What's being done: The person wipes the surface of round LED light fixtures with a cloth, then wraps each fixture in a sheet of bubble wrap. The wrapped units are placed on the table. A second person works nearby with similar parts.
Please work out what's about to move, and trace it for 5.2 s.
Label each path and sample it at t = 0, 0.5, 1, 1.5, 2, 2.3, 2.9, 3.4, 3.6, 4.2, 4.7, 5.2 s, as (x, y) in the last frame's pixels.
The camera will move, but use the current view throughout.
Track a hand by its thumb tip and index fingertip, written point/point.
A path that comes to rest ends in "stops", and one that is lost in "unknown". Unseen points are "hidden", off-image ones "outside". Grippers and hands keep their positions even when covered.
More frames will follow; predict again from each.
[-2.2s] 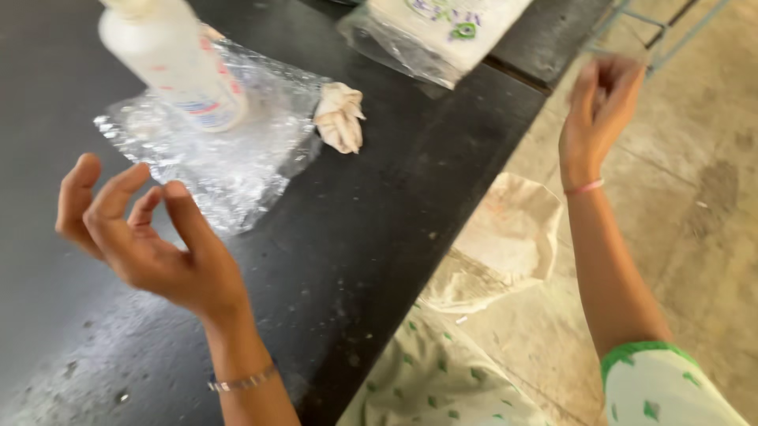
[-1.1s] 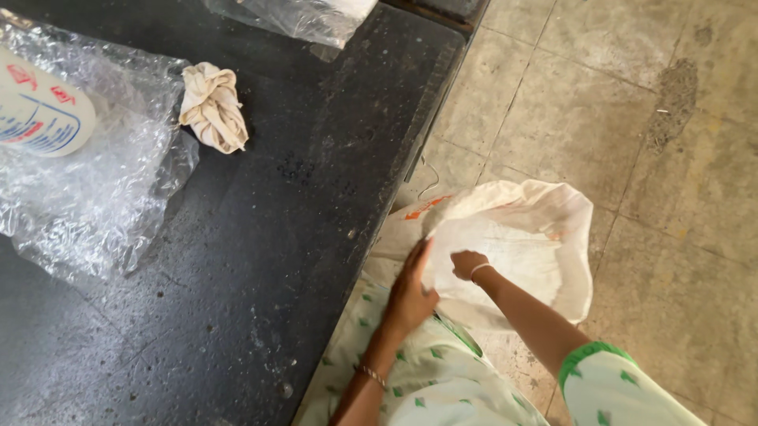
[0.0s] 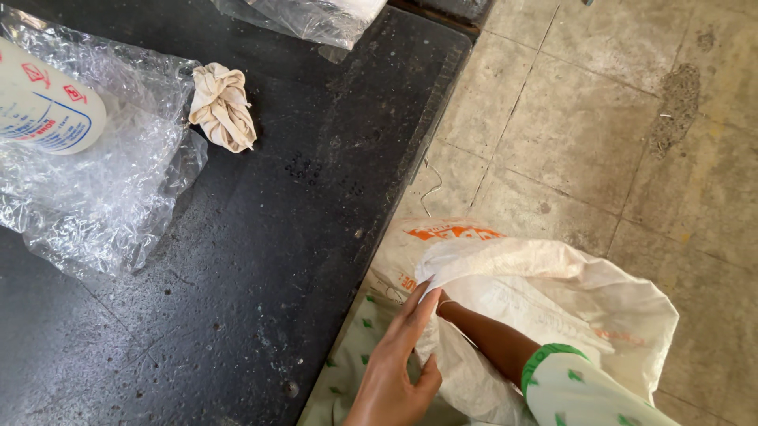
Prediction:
white woven sack: (533, 310) (470, 252) (440, 217) (427, 239) stops
clear plastic bag: hidden hidden hidden (535, 167) outside outside outside outside outside outside outside outside
clear plastic bag: hidden hidden hidden (535, 167) outside outside outside outside outside outside outside outside
clear plastic bag: hidden hidden hidden (535, 167) outside outside outside outside outside outside stops
left hand: (429, 362)/(435, 286) (393, 280)/(363, 247) (369, 316)/(349, 297) outside/(342, 425) outside outside outside outside outside outside outside outside
right hand: (414, 296)/(417, 290) (421, 246)/(421, 243) (427, 226)/(428, 214) (505, 178)/(497, 162) outside outside outside outside outside outside outside outside

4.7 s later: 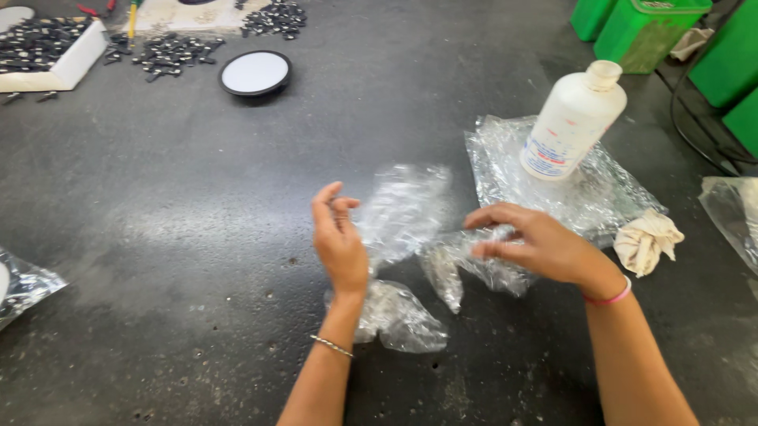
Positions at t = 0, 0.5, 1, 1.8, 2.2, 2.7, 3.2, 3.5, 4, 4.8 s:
clear plastic bag: (403, 213) (425, 205) (360, 207) (361, 227) (368, 260) (376, 267) (380, 187) (375, 224) (329, 243) (283, 221)
clear plastic bag: (476, 263) (424, 319) (397, 364) (436, 296) (463, 274) (462, 309) (468, 269) (449, 289) (442, 308) (409, 266)
clear plastic bag: (397, 317) (397, 317) (389, 371) (436, 301) (463, 280) (460, 313) (466, 274) (449, 294) (441, 312) (409, 272)
left hand: (339, 200)/(337, 186) (345, 211)/(345, 196) (284, 219)/(288, 207) (306, 217)/(312, 209) (313, 219)/(320, 218) (308, 217)/(315, 218) (314, 221)/(321, 215) (312, 216)/(315, 217) (264, 238)/(258, 222) (311, 234)/(317, 228)
right hand: (474, 256)/(466, 227) (415, 317)/(407, 273) (409, 354)/(375, 338) (453, 288)/(428, 269) (480, 266)/(459, 237) (468, 290)/(443, 267) (465, 258)/(453, 241) (443, 278)/(432, 266) (437, 297)/(424, 287) (429, 267)/(407, 258)

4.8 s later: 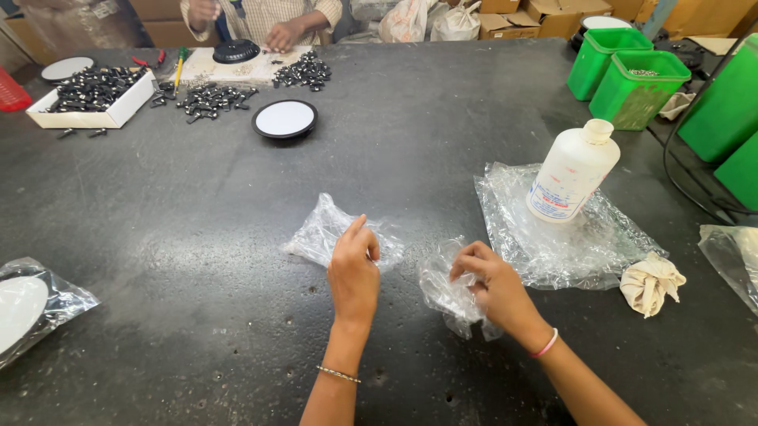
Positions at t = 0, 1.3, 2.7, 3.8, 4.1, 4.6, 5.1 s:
clear plastic bag: (338, 237) (402, 227) (474, 273) (457, 274) (433, 267) (430, 263) (429, 276)
clear plastic bag: (456, 288) (382, 356) (420, 339) stops
clear plastic bag: (458, 292) (379, 360) (394, 375) stops
left hand: (363, 250)/(370, 244) (428, 260)/(427, 229) (395, 243)/(386, 243) (364, 262)/(359, 233) (368, 258)/(368, 228) (402, 255)/(398, 231) (437, 288)/(410, 245)
right hand: (477, 288)/(456, 279) (408, 376)/(410, 362) (414, 261)/(428, 211) (400, 298)/(392, 248) (396, 282)/(398, 230) (397, 267)/(391, 236) (485, 363)/(486, 302)

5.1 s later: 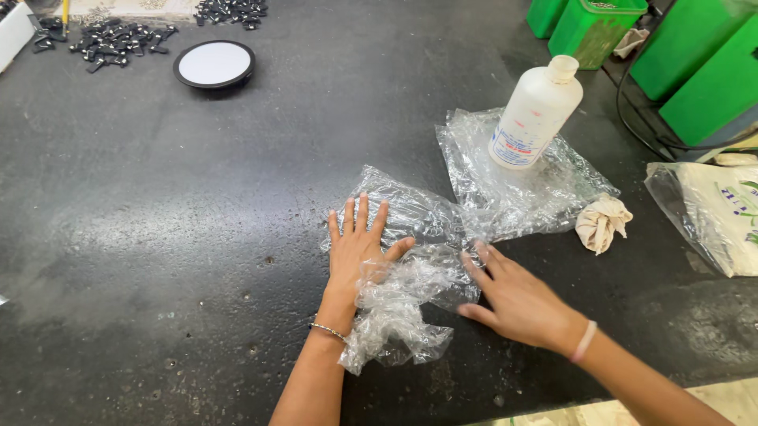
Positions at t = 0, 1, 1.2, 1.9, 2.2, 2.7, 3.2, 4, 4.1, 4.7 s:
white plastic bottle: (535, 114) (535, 114) (535, 114) (535, 114) (540, 110) (602, 66) (514, 119) (527, 139) stops
clear plastic bag: (405, 231) (404, 237) (399, 214) (490, 180) (480, 183) (484, 181) (487, 187) (522, 195) stops
clear plastic bag: (403, 296) (403, 296) (403, 296) (403, 296) (403, 296) (403, 296) (403, 296) (529, 313) (516, 295) (399, 258)
clear plastic bag: (393, 334) (393, 334) (393, 334) (393, 334) (393, 334) (393, 334) (393, 334) (393, 334) (404, 354) outside
left hand: (414, 242)/(383, 201) (414, 260)/(380, 208) (410, 242)/(374, 188) (464, 210)/(450, 186) (455, 208)/(438, 181) (464, 208)/(438, 174) (463, 209)/(439, 177) outside/(481, 412) outside outside
right hand: (464, 309)/(463, 251) (419, 213)/(429, 184) (409, 196)/(416, 190) (537, 94)/(614, 43) (549, 59)/(572, 59) (664, 5)/(684, 17) (521, 77)/(545, 70) (578, 313)/(570, 287) (584, 295)/(577, 275) (457, 244)/(467, 232)

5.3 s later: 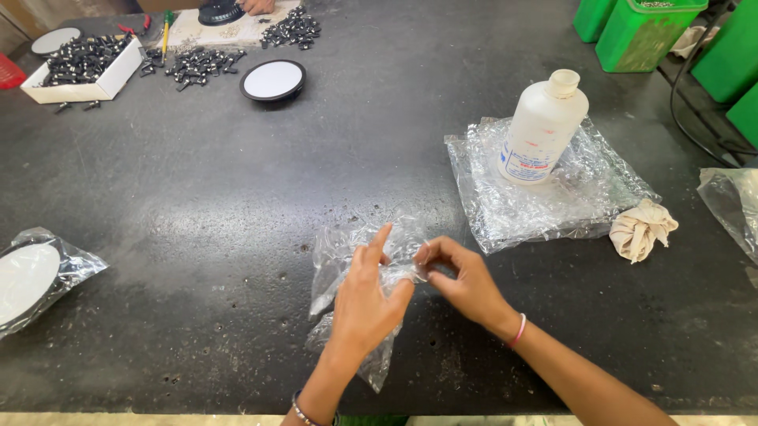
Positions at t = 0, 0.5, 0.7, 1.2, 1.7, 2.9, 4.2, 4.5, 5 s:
clear plastic bag: (367, 254) (403, 263) (427, 283) (447, 285) (418, 261) (376, 270) (383, 266) (388, 271) (378, 282)
clear plastic bag: (361, 349) (399, 364) (399, 377) (341, 318) (320, 345) (262, 294) (261, 280) (238, 333) (245, 324)
left hand: (398, 282)/(386, 229) (439, 300)/(447, 282) (464, 350)/(476, 326) (359, 266)/(354, 252) (333, 281)/(324, 279) (327, 248)/(311, 244) (328, 235)/(315, 209) (308, 266)/(284, 253) (283, 258)/(274, 251)
right hand: (428, 273)/(423, 260) (423, 283)/(400, 252) (415, 281)/(417, 220) (411, 288)/(395, 241) (366, 273)/(378, 206) (362, 296)/(358, 250) (415, 329)/(405, 271) (428, 335)/(419, 274) (395, 234)/(401, 216)

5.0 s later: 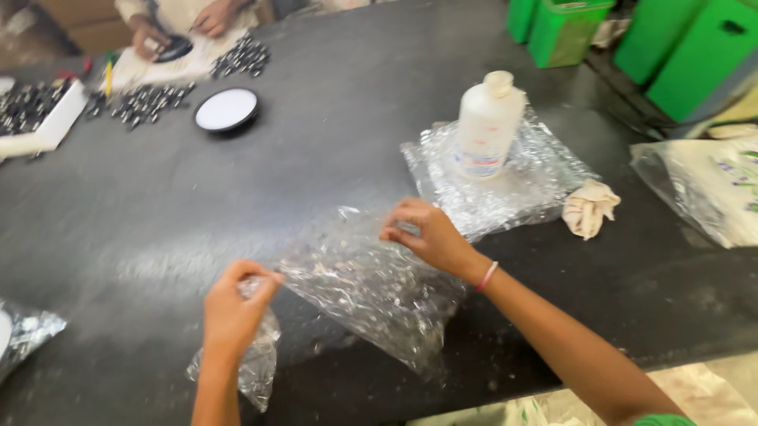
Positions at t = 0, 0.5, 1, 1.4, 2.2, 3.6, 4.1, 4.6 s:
white plastic bottle: (489, 127) (490, 122) (513, 106) (562, 43) (506, 122) stops
clear plastic bag: (373, 284) (386, 176) (442, 189) (475, 187) (481, 178) stops
clear plastic bag: (243, 349) (362, 256) (375, 225) (415, 200) (365, 218) (350, 177) (345, 178) (397, 218)
left hand: (275, 273)/(265, 269) (373, 200)/(373, 207) (404, 180)/(392, 184) (436, 163)/(425, 168) (308, 173)/(331, 181) (338, 208)/(333, 200) (360, 210)/(368, 184) (439, 288)/(460, 264)
right hand: (384, 232)/(387, 214) (456, 136)/(495, 104) (499, 94)/(555, 44) (549, 49)/outside (411, 192)/(424, 149) (399, 199)/(400, 208) (385, 226)/(375, 207) (377, 220)/(390, 170)

